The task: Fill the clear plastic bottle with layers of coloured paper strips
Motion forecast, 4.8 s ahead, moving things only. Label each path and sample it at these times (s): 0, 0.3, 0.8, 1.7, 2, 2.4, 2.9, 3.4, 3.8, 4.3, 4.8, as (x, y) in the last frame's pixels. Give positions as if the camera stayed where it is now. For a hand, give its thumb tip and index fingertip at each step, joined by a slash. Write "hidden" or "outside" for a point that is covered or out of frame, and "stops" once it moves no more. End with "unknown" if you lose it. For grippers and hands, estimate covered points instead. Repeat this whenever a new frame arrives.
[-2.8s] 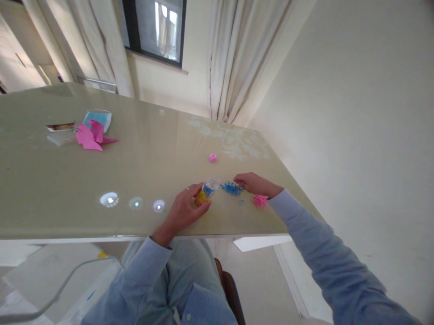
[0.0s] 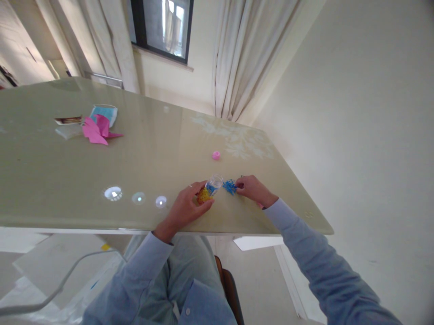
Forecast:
clear plastic bottle: (210, 190) (209, 189) (212, 190) (211, 191) (210, 189) (212, 191) (211, 190) (209, 188) (219, 196) (245, 207) (244, 209)
bunch of blue paper strips: (233, 186) (235, 184) (242, 181) (223, 182) (219, 180) (220, 183) (218, 182) hidden hidden hidden hidden
left hand: (211, 199)/(210, 185) (211, 199)/(210, 185) (211, 199)/(212, 184) (206, 197)/(209, 183) (207, 196)/(208, 181) (208, 197)/(210, 183) (209, 196)/(209, 182) (211, 196)/(210, 181) (217, 212)/(212, 184) (231, 198)/(227, 177) (229, 190)/(226, 184)
right hand: (238, 189)/(238, 192) (241, 187)/(238, 189) (241, 185)/(240, 183) (226, 182)/(229, 186) (226, 178)/(223, 181) (228, 179)/(225, 181) (229, 177)/(225, 180) (227, 176)/(227, 168) (218, 204)/(218, 186) (250, 206)/(246, 194) (248, 207)/(241, 197)

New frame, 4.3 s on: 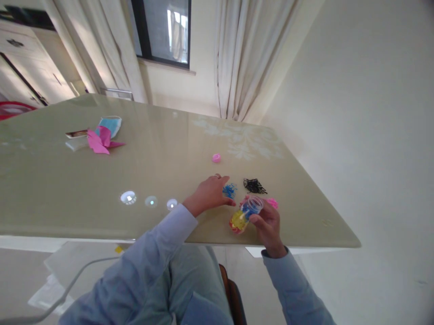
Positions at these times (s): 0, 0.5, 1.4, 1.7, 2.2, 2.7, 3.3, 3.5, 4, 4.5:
clear plastic bottle: (245, 215) (243, 217) (237, 214) (234, 213) (228, 210) (223, 208) (220, 209) stops
bunch of blue paper strips: (229, 190) (232, 189) (222, 188) (222, 189) (222, 188) (218, 194) (217, 200) (217, 203) (219, 199) (218, 198)
left hand: (233, 203)/(229, 180) (231, 195)/(228, 188) (221, 184)/(223, 186) (221, 184)/(223, 185) (227, 180)/(223, 178) (223, 190)/(226, 192) (215, 191)/(222, 195) (213, 193)/(220, 202) (214, 190)/(221, 198) (213, 189)/(220, 196)
right hand: (250, 215)/(247, 200) (247, 216)/(241, 203) (240, 209)/(237, 198) (237, 206)/(234, 197) (229, 203)/(226, 194) (219, 205)/(220, 195) (215, 208)/(219, 197) (215, 210)/(218, 202) stops

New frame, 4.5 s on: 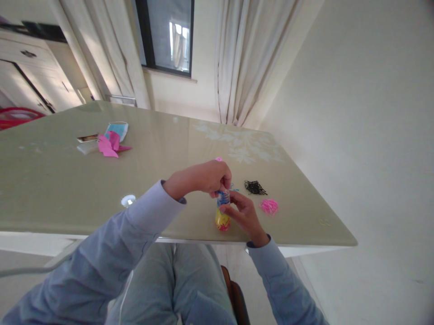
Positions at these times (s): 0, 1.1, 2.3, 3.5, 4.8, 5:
clear plastic bottle: (223, 209) (220, 206) (229, 204) (230, 203) (200, 192) (201, 191)
left hand: (217, 189)/(224, 196) (222, 191)/(225, 189) (231, 180)/(238, 177) (237, 172)/(239, 174) (207, 198)/(202, 190) (207, 198)/(201, 189)
right hand: (219, 206)/(220, 201) (215, 208)/(218, 198) (226, 202)/(228, 191) (227, 203)/(228, 191) (241, 194)/(234, 189) (240, 194)/(234, 191)

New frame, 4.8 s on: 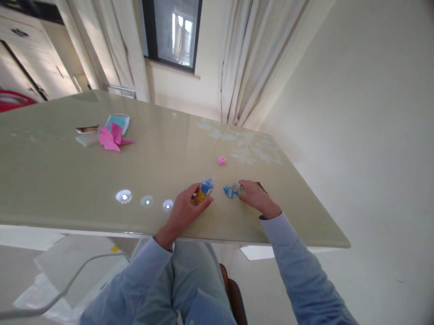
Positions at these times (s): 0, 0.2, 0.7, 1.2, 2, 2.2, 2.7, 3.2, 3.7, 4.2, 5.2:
clear plastic bottle: (204, 190) (205, 190) (205, 190) (205, 189) (205, 189) (206, 189) (205, 189) (208, 189) (211, 190) (214, 191) (211, 192)
bunch of blue paper strips: (232, 190) (232, 190) (232, 190) (231, 191) (231, 191) (230, 191) (233, 183) (234, 178) (225, 177) (223, 183) (219, 185)
right hand: (243, 194)/(236, 189) (242, 194)/(236, 191) (238, 190)/(230, 186) (235, 197)/(228, 187) (232, 192)/(228, 193) (231, 191)/(228, 193) (233, 183)/(232, 184) (232, 178)/(233, 183) (224, 176)/(226, 182) (222, 186)/(225, 184) (234, 184)/(222, 184)

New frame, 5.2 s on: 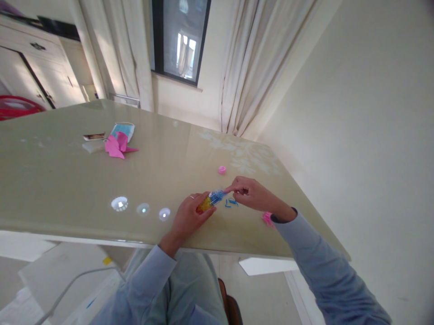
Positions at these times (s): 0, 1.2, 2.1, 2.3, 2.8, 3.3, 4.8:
clear plastic bottle: (211, 200) (221, 201) (255, 213) (257, 213) (252, 217) (251, 217) (236, 205)
bunch of blue paper strips: (231, 203) (231, 203) (231, 203) (232, 202) (234, 203) (231, 199) (240, 202)
left hand: (212, 207)/(210, 193) (223, 211)/(216, 200) (227, 213)/(236, 197) (227, 210)/(233, 200) (229, 205)/(232, 207) (235, 200)/(227, 202) (232, 196)/(230, 200)
right hand: (234, 193)/(223, 193) (224, 211)/(223, 198) (256, 217)/(254, 206) (258, 218)/(255, 208) (254, 221)/(250, 211) (251, 221)/(249, 213) (231, 209)/(233, 200)

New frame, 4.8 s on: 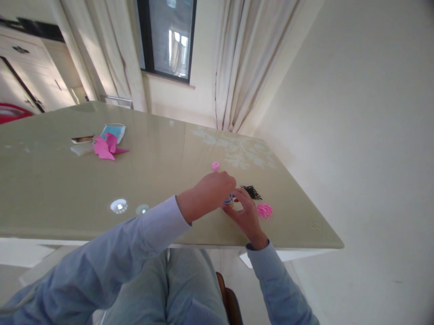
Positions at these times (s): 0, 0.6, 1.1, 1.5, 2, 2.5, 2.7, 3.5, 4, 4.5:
clear plastic bottle: (229, 200) (225, 199) (224, 198) (225, 198) (225, 198) (225, 198) (225, 198) (225, 198) (226, 195) (219, 193)
left hand: (224, 191)/(222, 195) (228, 185)/(231, 191) (227, 185)/(231, 192) (222, 188)/(227, 194) (223, 186)/(232, 191) (230, 182)/(236, 183) (230, 182)/(237, 180) (229, 181)/(239, 182) (226, 209)/(228, 185) (221, 201)/(221, 187)
right hand: (223, 203)/(225, 195) (222, 200)/(225, 198) (221, 200)/(225, 197) (221, 201)/(225, 197) (222, 201)/(225, 198) (221, 201)/(225, 199) (221, 201)/(225, 199) (222, 202)/(226, 198) (222, 203)/(224, 194) (230, 198)/(232, 184)

